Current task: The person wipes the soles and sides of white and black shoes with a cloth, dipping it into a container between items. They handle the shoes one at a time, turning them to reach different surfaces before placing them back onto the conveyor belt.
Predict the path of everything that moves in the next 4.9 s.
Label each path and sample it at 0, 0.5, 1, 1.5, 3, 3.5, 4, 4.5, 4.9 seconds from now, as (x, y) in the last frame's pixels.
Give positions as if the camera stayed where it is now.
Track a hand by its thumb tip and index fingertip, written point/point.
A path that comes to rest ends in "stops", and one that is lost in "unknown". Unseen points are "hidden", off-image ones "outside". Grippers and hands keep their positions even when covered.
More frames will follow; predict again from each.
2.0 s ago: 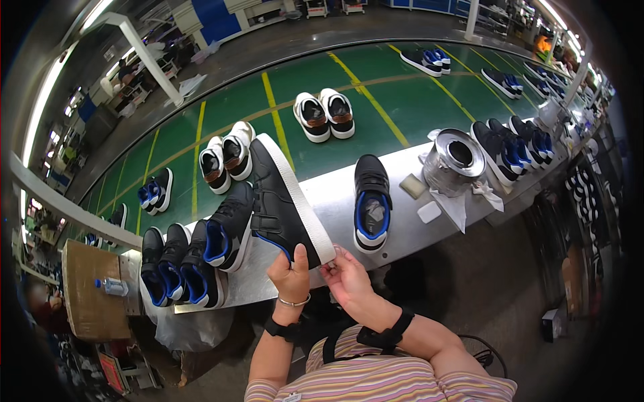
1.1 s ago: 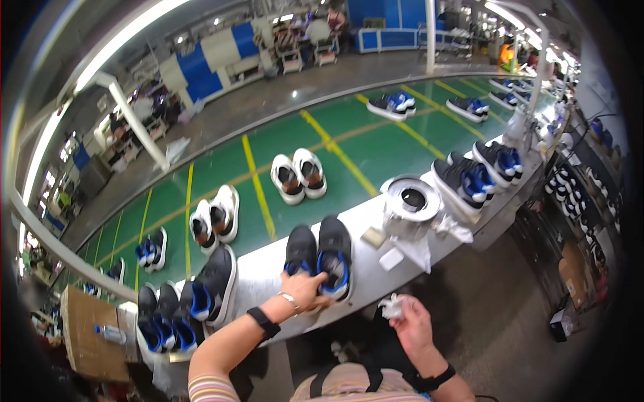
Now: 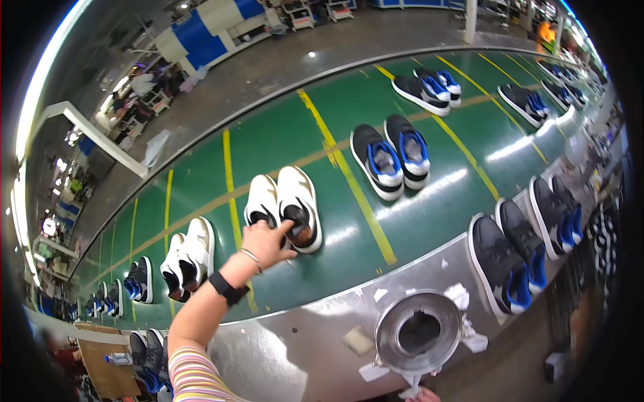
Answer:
white and gold sneaker: (300, 208) (263, 324) (253, 359) (264, 370) (268, 366) (244, 374) (257, 378) (265, 357) (284, 342)
white and gold sneaker: (262, 204) (225, 303) (219, 345) stops
small crumpled off-white cloth: (410, 393) (444, 358) (416, 303) (413, 338) (253, 342) (274, 324) (278, 354) (310, 396) (318, 398)
left hand: (292, 252)/(287, 226) (259, 358)/(248, 339) (276, 392)/(261, 385) (288, 397)/(287, 386) (283, 399)/(284, 392) (225, 385)/(240, 382) (233, 383)/(254, 379) (280, 390)/(281, 383) (298, 392)/(283, 390)
right hand: (418, 396)/(412, 390) (449, 362)/(455, 349) (420, 305)/(422, 295) (422, 345)/(421, 336) (260, 345)/(252, 341) (276, 325)/(271, 318) (283, 361)/(277, 353) (313, 387)/(311, 378) (331, 401)/(330, 394)

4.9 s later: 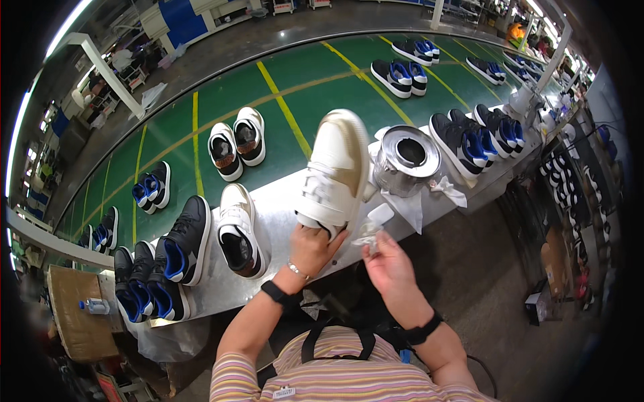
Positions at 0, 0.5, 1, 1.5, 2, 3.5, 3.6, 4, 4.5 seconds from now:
white and gold sneaker: (335, 173) (323, 218) (308, 230) (302, 216) stops
white and gold sneaker: (240, 230) (240, 230) (240, 230) (236, 230) (239, 279) (225, 237) (226, 235) (225, 254) (246, 213)
small crumpled off-white cloth: (366, 237) (345, 237) (359, 211) (333, 252) (233, 266) (265, 302) (264, 301) (253, 261) (306, 270)
left hand: (346, 234)/(330, 238) (300, 220)/(317, 217) (286, 241)/(305, 239) (263, 271)/(247, 270) (239, 307)/(244, 306) (227, 279)/(223, 291) (228, 277)/(222, 291) (227, 291)/(225, 303) (258, 253)/(245, 257)
right hand: (380, 234)/(377, 227) (345, 245)/(344, 238) (358, 213)/(358, 206) (338, 252)/(337, 242) (235, 267)/(231, 263) (261, 280)/(256, 289) (261, 282)/(256, 291) (252, 264)/(248, 254) (310, 273)/(301, 264)

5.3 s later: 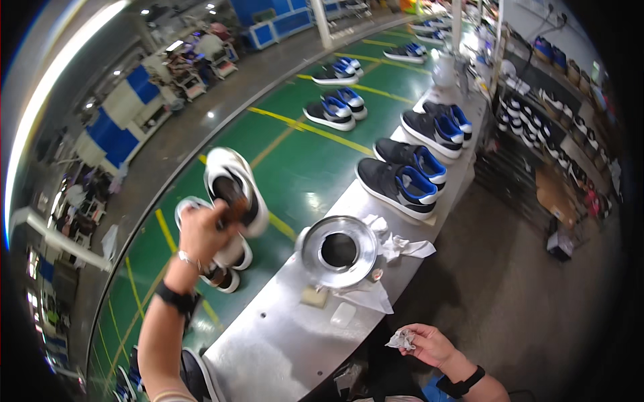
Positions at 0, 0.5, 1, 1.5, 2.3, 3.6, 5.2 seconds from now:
white and gold sneaker: (236, 189) (270, 166) (272, 156) stops
white and gold sneaker: (201, 223) (252, 185) (255, 177) stops
small crumpled off-white cloth: (401, 340) (422, 322) hidden hidden hidden hidden hidden
white wiping cloth: hidden hidden hidden hidden hidden (252, 362) (297, 340)
black sneaker with blue lining: (199, 377) (199, 377) (199, 377) (199, 377) (199, 377) (199, 377) (177, 387)
left hand: (240, 228)/(226, 216) (254, 195)/(248, 172) outside/(227, 398) outside outside (204, 348)/(213, 353) outside
right hand: (411, 335)/(400, 330) (423, 322)/(419, 321) (385, 292)/(384, 287) (401, 323)/(401, 321) outside/(282, 397) (263, 354)/(263, 347) (280, 328)/(288, 321)

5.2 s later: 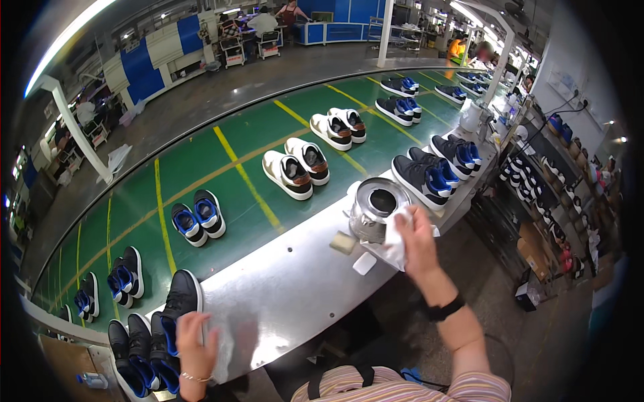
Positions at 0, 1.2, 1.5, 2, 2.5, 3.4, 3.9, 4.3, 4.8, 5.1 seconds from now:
white wiping cloth: (399, 233) (317, 276) (250, 276) (310, 336) (314, 295) (196, 337) (204, 302) (202, 319) (229, 359) (277, 327)
black sneaker with blue lining: (183, 304) (249, 303) (252, 304) (268, 289) (269, 282) stops
black sneaker with blue lining: (166, 352) (166, 352) (166, 352) (166, 352) (166, 352) (198, 358) (194, 352) (183, 352) (171, 332) (205, 308)
left hand: (217, 334)/(207, 321) (269, 328)/(260, 329) (272, 333)/(267, 340) (290, 319)/(279, 324) (236, 353)/(208, 340) (213, 375)/(218, 369) (191, 376)/(200, 367) (188, 372)/(191, 360) (182, 349)/(188, 349) (237, 330)/(222, 322)
right hand: (393, 216)/(394, 216) (323, 277)/(316, 268) (254, 278)/(248, 274) (311, 331)/(302, 329) (313, 294)/(311, 291) (201, 336)/(191, 333) (202, 303)/(197, 298) (203, 321)/(195, 318) (226, 356)/(217, 350) (276, 325)/(268, 316)

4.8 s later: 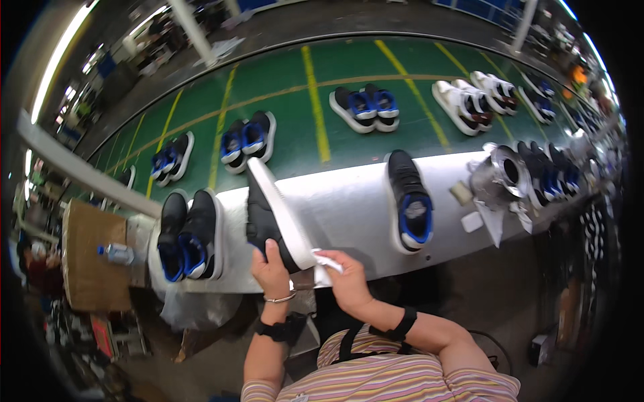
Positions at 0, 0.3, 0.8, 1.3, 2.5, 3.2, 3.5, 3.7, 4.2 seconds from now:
white wiping cloth: (325, 267) (411, 246) (459, 206) (455, 205) (511, 179) (444, 208) (432, 192) (425, 208) (459, 268)
black sneaker with blue lining: (409, 201) (409, 201) (404, 219) (403, 228) (417, 199) (427, 210) (412, 236) (402, 243) (369, 220)
black sneaker with blue lining: (276, 216) (345, 198) (357, 207) (357, 207) (357, 207) (357, 207) (357, 207) (357, 207) (326, 200)
left hand: (272, 241)/(275, 244) (353, 238)/(344, 223) (346, 218)/(366, 209) (332, 239)/(360, 227) (388, 214)/(382, 218) (383, 214)/(385, 220) (352, 242)/(360, 235) (357, 256)/(355, 245) (328, 264)/(325, 234)
right hand: (324, 263)/(317, 253) (412, 243)/(406, 231) (459, 206)/(461, 196) (452, 208)/(455, 194) (509, 183)/(507, 174) (456, 208)/(450, 193) (436, 198)/(428, 182) (429, 210)/(422, 197) (460, 273)/(455, 257)

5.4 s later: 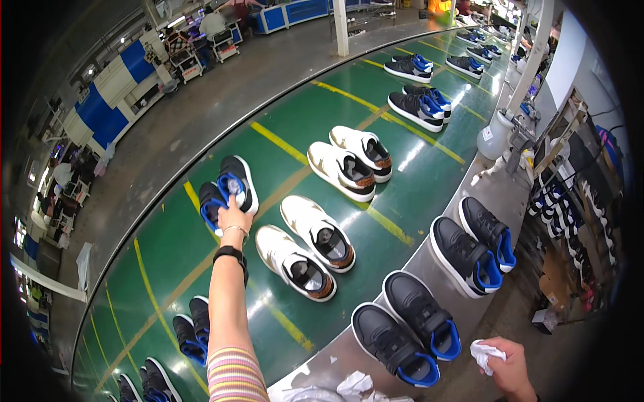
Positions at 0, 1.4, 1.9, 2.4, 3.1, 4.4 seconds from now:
white wiping cloth: (487, 355) outside outside outside (231, 395) outside
black sneaker with blue lining: (238, 185) (225, 200) stops
white and gold sneaker: (319, 233) outside outside outside outside outside
white and gold sneaker: (295, 263) outside outside stops
left hand: (251, 216)/(237, 197) outside outside outside outside outside
right hand: (485, 359)/(476, 348) outside outside outside (231, 397)/(229, 392) outside

